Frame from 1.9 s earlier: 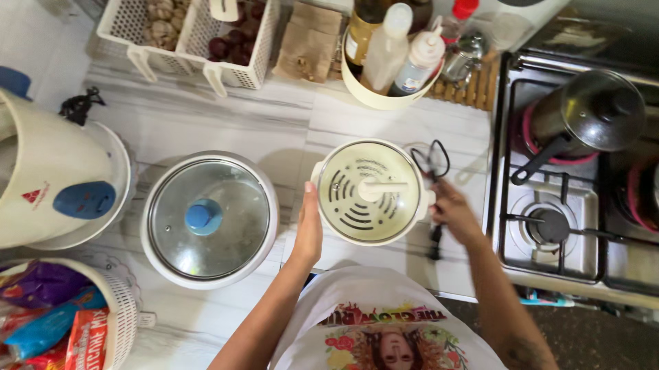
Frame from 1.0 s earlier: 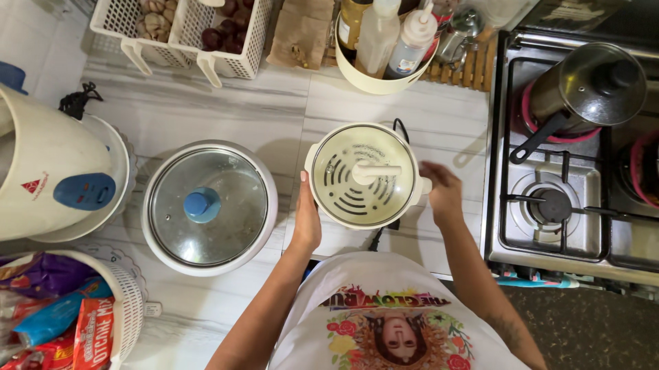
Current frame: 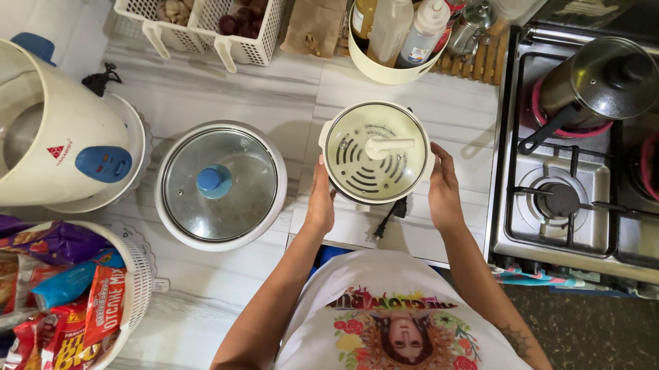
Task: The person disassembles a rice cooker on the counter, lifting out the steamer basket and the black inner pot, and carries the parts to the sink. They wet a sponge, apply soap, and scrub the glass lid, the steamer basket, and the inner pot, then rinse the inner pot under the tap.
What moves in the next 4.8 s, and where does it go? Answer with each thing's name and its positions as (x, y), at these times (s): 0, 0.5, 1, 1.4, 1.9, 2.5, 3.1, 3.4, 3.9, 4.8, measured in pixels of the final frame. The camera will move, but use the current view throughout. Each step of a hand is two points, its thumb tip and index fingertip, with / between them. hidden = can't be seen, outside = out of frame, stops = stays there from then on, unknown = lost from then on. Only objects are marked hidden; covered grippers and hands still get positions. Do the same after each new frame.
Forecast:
small glass lid with cream handle: (376, 152) (376, 152) (376, 152) (376, 152) (376, 152) (372, 152) (479, 186) (459, 206) (438, 221) (440, 220)
cream slotted steamer basket: (375, 157) (374, 158) (374, 158) (374, 158) (374, 158) (374, 158) (375, 152) (372, 145) (418, 132) (471, 129)
left hand: (319, 162)/(329, 155) (317, 176)/(326, 171) (346, 189)/(326, 166) (345, 186)/(325, 160) (339, 181)/(322, 151) (334, 175)/(318, 148) (334, 139)/(335, 130) (329, 127)/(330, 112) (356, 126)/(365, 116) (384, 193)/(376, 178)
right hand: (437, 159)/(429, 144) (416, 194)/(423, 196) (403, 202)/(412, 205) (410, 197)/(422, 197) (412, 191)/(408, 188) (365, 154)/(381, 137) (483, 180)/(501, 182) (466, 207)/(479, 213) (448, 214)/(458, 214) (489, 151)/(493, 152)

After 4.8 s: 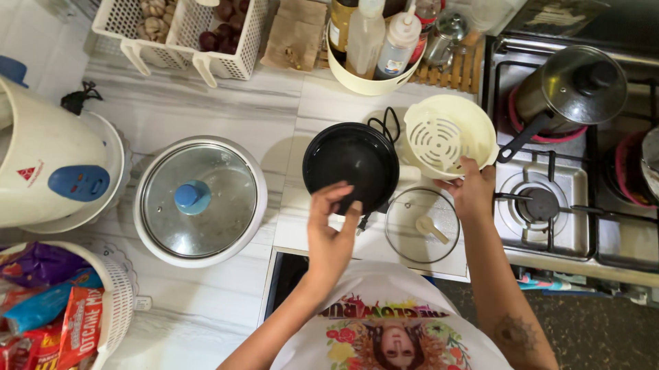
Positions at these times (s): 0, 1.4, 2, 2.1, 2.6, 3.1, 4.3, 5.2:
cream slotted steamer basket: (449, 137) (429, 146) stops
small cream electric pot with black interior: (351, 170) (341, 172) (376, 183) (392, 190) (538, 276) outside outside outside
left hand: (358, 205)/(349, 190) (306, 201)/(299, 183) (315, 192)/(320, 169) (328, 195)/(333, 171) (466, 252)/(464, 218) outside/(658, 329) outside outside
right hand: (466, 159)/(471, 159) (391, 167)/(394, 182) (434, 193)/(433, 207) (447, 206)/(444, 217) (565, 297)/(554, 315) outside outside outside

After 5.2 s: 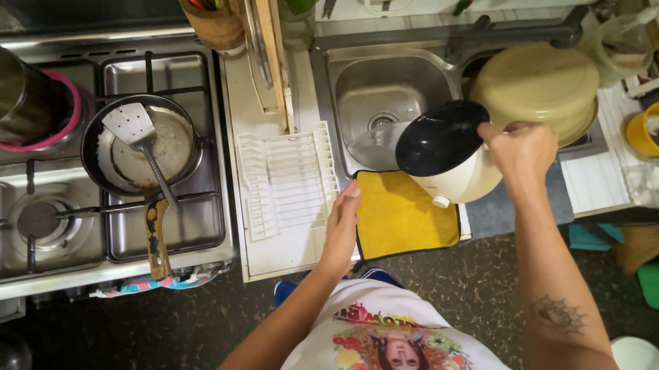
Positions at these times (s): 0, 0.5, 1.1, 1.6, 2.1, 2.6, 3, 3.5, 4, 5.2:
small cream electric pot with black interior: (450, 150) (447, 143) (442, 129) (440, 130) (437, 138) (419, 207) (406, 209) (387, 210) stops
blue and pink patterned towel: (160, 283) (160, 283) (160, 283) (160, 283) (160, 283) (160, 283) (160, 283) (160, 283) (117, 320) outside
left hand: (354, 198)/(354, 183) (356, 195)/(358, 183) (357, 194)/(359, 186) (356, 195)/(359, 186) (364, 197)/(368, 187) (372, 210)/(371, 197) (375, 226)/(361, 209) (294, 272)/(289, 253) outside outside
right hand: (484, 127)/(503, 133) (464, 114)/(487, 125) (426, 103)/(446, 109) (423, 105)/(443, 115) (450, 120)/(475, 126) (466, 208)/(465, 219) (449, 200)/(449, 211) (361, 208)/(369, 203) outside outside

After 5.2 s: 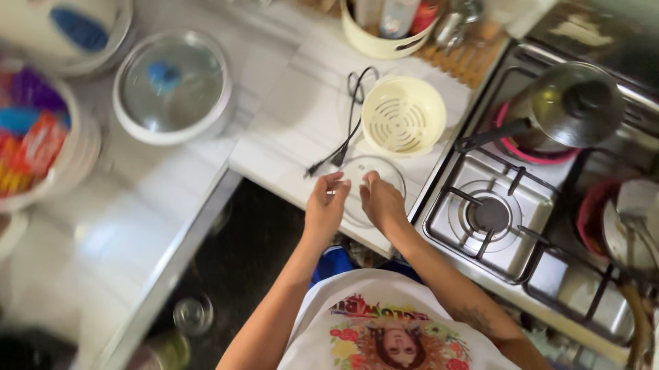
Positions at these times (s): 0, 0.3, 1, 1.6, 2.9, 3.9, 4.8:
small glass lid with cream handle: (371, 189) (397, 198) (439, 252) outside outside outside outside
cream slotted steamer basket: (403, 116) (403, 116) (393, 141) outside outside outside outside
left hand: (347, 184)/(341, 176) (366, 134)/(351, 145) (359, 144)/(358, 125) outside/(538, 346) outside outside outside
right hand: (361, 188)/(366, 179) (390, 188)/(394, 181) (445, 242)/(455, 243) outside outside outside outside

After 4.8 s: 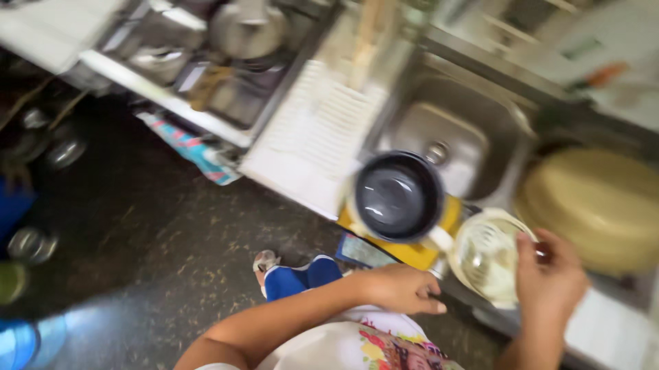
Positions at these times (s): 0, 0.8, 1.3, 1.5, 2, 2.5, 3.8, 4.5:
blue and pink patterned towel: (191, 149) (44, 141) outside hidden hidden hidden hidden hidden
left hand: (440, 313)/(433, 292) (45, 178)/(42, 170) outside outside outside outside outside outside
right hand: (523, 235)/(539, 237) (58, 142)/(63, 130) outside outside outside outside outside outside

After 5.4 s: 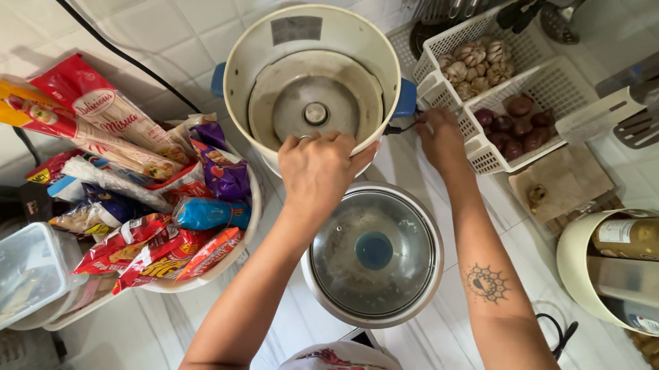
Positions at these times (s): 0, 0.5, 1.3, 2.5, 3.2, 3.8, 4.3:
knotted black power cord: (405, 126) (407, 125) outside outside outside hidden hidden
metal pot with blue-knobbed glass lid: (372, 254) (372, 254) (372, 254) (372, 254) (372, 254) (371, 249) outside
left hand: (375, 146)/(344, 159) (376, 149)/(345, 161) (352, 82)/(341, 75) outside outside (317, 238)/(311, 220) (379, 339)/(385, 324)
right hand: (417, 125)/(420, 117) (413, 84)/(414, 82) outside outside (388, 2)/outside (424, 256)/(424, 274) outside

